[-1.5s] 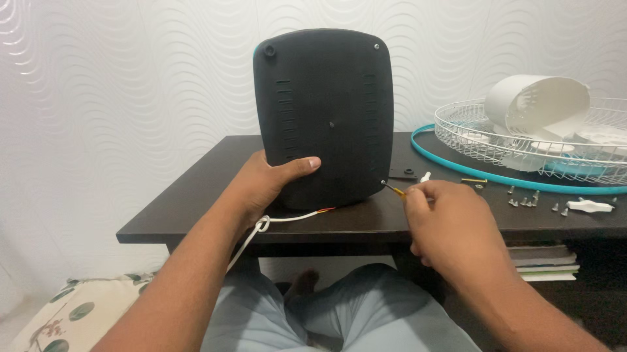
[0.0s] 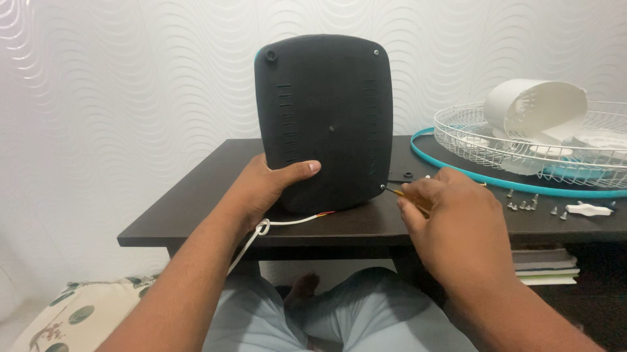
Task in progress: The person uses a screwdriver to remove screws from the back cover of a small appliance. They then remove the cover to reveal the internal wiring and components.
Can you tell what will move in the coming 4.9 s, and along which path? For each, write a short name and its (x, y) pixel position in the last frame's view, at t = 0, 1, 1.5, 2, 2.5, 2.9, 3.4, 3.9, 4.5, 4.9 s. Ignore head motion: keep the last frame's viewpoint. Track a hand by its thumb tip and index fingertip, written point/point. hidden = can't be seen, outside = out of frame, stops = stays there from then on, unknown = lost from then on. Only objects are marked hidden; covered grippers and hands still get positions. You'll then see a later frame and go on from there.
yellow screwdriver: (404, 196) (405, 196) (401, 196) (404, 190) (388, 176) stops
right hand: (402, 203)/(408, 192) (401, 201)/(410, 194) (410, 200)/(417, 204) (398, 198)/(410, 200) (382, 187)/(398, 187) (380, 189)/(397, 186) (379, 187)/(393, 184) (381, 197)/(397, 180) (378, 192)/(395, 182) (384, 196)/(393, 188)

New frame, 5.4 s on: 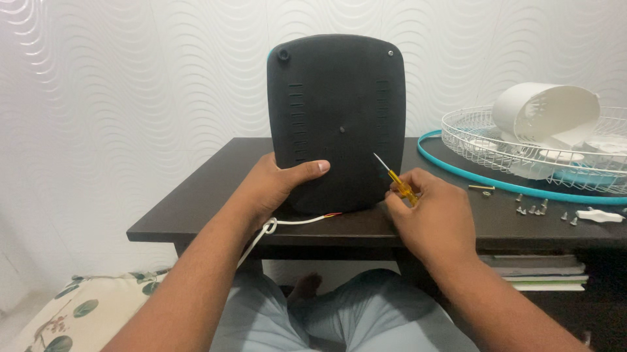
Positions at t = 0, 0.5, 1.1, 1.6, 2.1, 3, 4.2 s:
black fan base: (338, 125) (339, 123) (336, 130) (334, 130) (345, 116) (338, 164) (341, 162)
yellow screwdriver: (396, 179) (433, 174) outside (624, 206) (569, 162) (445, 89) (420, 76)
small silver screw: (390, 53) (390, 53) (390, 53) (390, 53) (390, 53) (390, 53) (396, 83)
left hand: (325, 167)/(314, 164) (327, 166)/(317, 160) (324, 169)/(313, 165) (322, 170)/(311, 163) (303, 89)/(239, 80) (385, 104)/(395, 87) (389, 100)/(397, 83)
right hand: (389, 196)/(399, 189) (419, 186)/(420, 176) (597, 215)/(599, 219) (590, 227)/(597, 216) (587, 184)/(552, 198) (437, 94)/(438, 91) (430, 84)/(434, 89)

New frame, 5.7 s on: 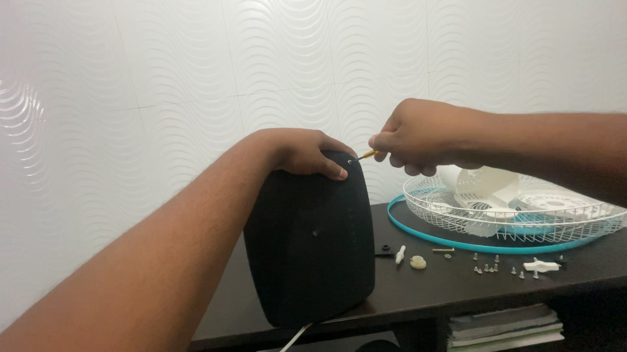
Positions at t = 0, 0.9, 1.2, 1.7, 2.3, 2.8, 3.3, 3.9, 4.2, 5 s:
yellow screwdriver: (370, 154) (367, 161) (360, 163) (362, 161) (365, 159) (375, 156) (361, 138) (346, 148) (363, 139) (383, 162)
left hand: (343, 178)/(350, 159) (347, 179)/(352, 159) (345, 178)/(350, 159) (347, 172)/(350, 160) (346, 170)/(350, 158) (345, 170)/(348, 159) (338, 173)/(346, 161) (330, 185)/(331, 171) (344, 165)/(346, 154) (341, 165)/(347, 157)
right hand: (370, 143)/(385, 165) (369, 162)/(392, 167) (385, 174)/(393, 166) (368, 163)/(384, 163) (375, 159)/(391, 165) (373, 174)/(371, 153) (352, 159)/(370, 157) (348, 168)/(363, 162) (363, 156)/(374, 165) (378, 167)/(381, 159)

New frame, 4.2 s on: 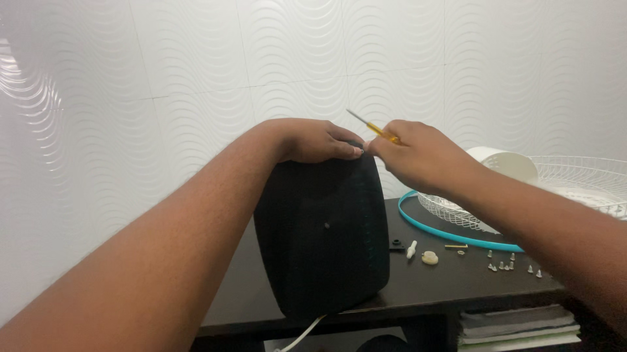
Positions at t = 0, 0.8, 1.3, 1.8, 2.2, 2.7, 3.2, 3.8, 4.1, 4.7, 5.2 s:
yellow screwdriver: (377, 129) (399, 152) (398, 151) (395, 150) (396, 151) (394, 150) (376, 151) (375, 148) (382, 142) (389, 143) (379, 147)
right hand: (378, 147)/(387, 156) (393, 158)/(396, 150) (392, 157)/(395, 150) (397, 156)/(396, 151) (397, 156)/(398, 151) (397, 155)/(396, 149) (386, 147)/(405, 166) (390, 149)/(412, 148) (382, 151)/(383, 141) (385, 153)/(388, 140) (387, 151)/(399, 153)

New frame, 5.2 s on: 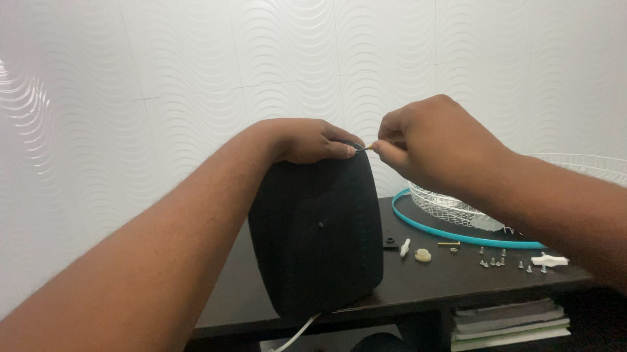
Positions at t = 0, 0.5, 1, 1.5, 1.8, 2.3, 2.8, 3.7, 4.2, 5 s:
black fan base: (317, 225) (329, 219) (316, 221) (314, 220) (314, 217) (316, 217) (314, 218) (307, 220) stops
yellow screwdriver: (373, 147) (388, 140) (383, 147) (380, 149) (385, 147) (385, 145) (423, 184) (384, 270) (383, 268) hidden
small silver screw: (357, 151) (350, 145) (351, 151) (349, 152) (351, 149) (354, 149) hidden hidden hidden (439, 276)
left hand: (350, 154)/(358, 143) (348, 148)/(361, 145) (350, 148)/(355, 148) (348, 151)/(351, 147) (347, 148)/(351, 145) (349, 148)/(354, 146) (347, 149)/(349, 143) (351, 143)/(341, 145) (384, 158)/(368, 158) (437, 258)/(436, 251)
right hand: (381, 151)/(393, 152) (383, 148)/(398, 142) (377, 156)/(376, 146) (376, 157)/(373, 147) (373, 149)/(385, 148) (376, 146)/(389, 144) (417, 184)/(411, 174) (362, 278)/(376, 261) (384, 274)/(380, 248) (457, 276)/(455, 269)

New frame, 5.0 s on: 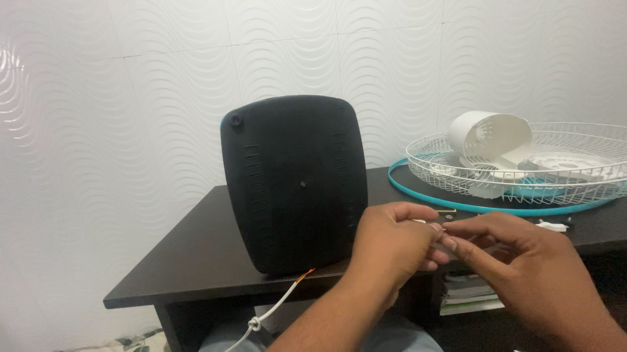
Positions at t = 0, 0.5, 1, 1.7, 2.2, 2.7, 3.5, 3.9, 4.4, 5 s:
black fan base: (297, 183) (297, 183) (297, 183) (297, 183) (289, 183) (282, 180) (284, 180) (287, 181) (284, 177) (289, 181)
small silver screw: (440, 233) (530, 222) (550, 238) stops
left hand: (435, 227)/(435, 221) (430, 224)/(429, 216) (314, 189)/(316, 180) (240, 195)/(219, 170) (234, 194)/(224, 179) (238, 216)/(227, 220) (251, 217)/(236, 235) (256, 218)/(236, 245) (269, 222)/(243, 215) (292, 257)/(263, 220)
right hand: (455, 246)/(453, 240) (543, 225)/(542, 226) (553, 236)/(556, 235) (549, 208)/(551, 205) (349, 204)/(360, 189) (337, 206)/(351, 202) (336, 212)/(354, 207) (339, 213)/(358, 207) (335, 210)/(353, 189) (340, 222)/(356, 189)

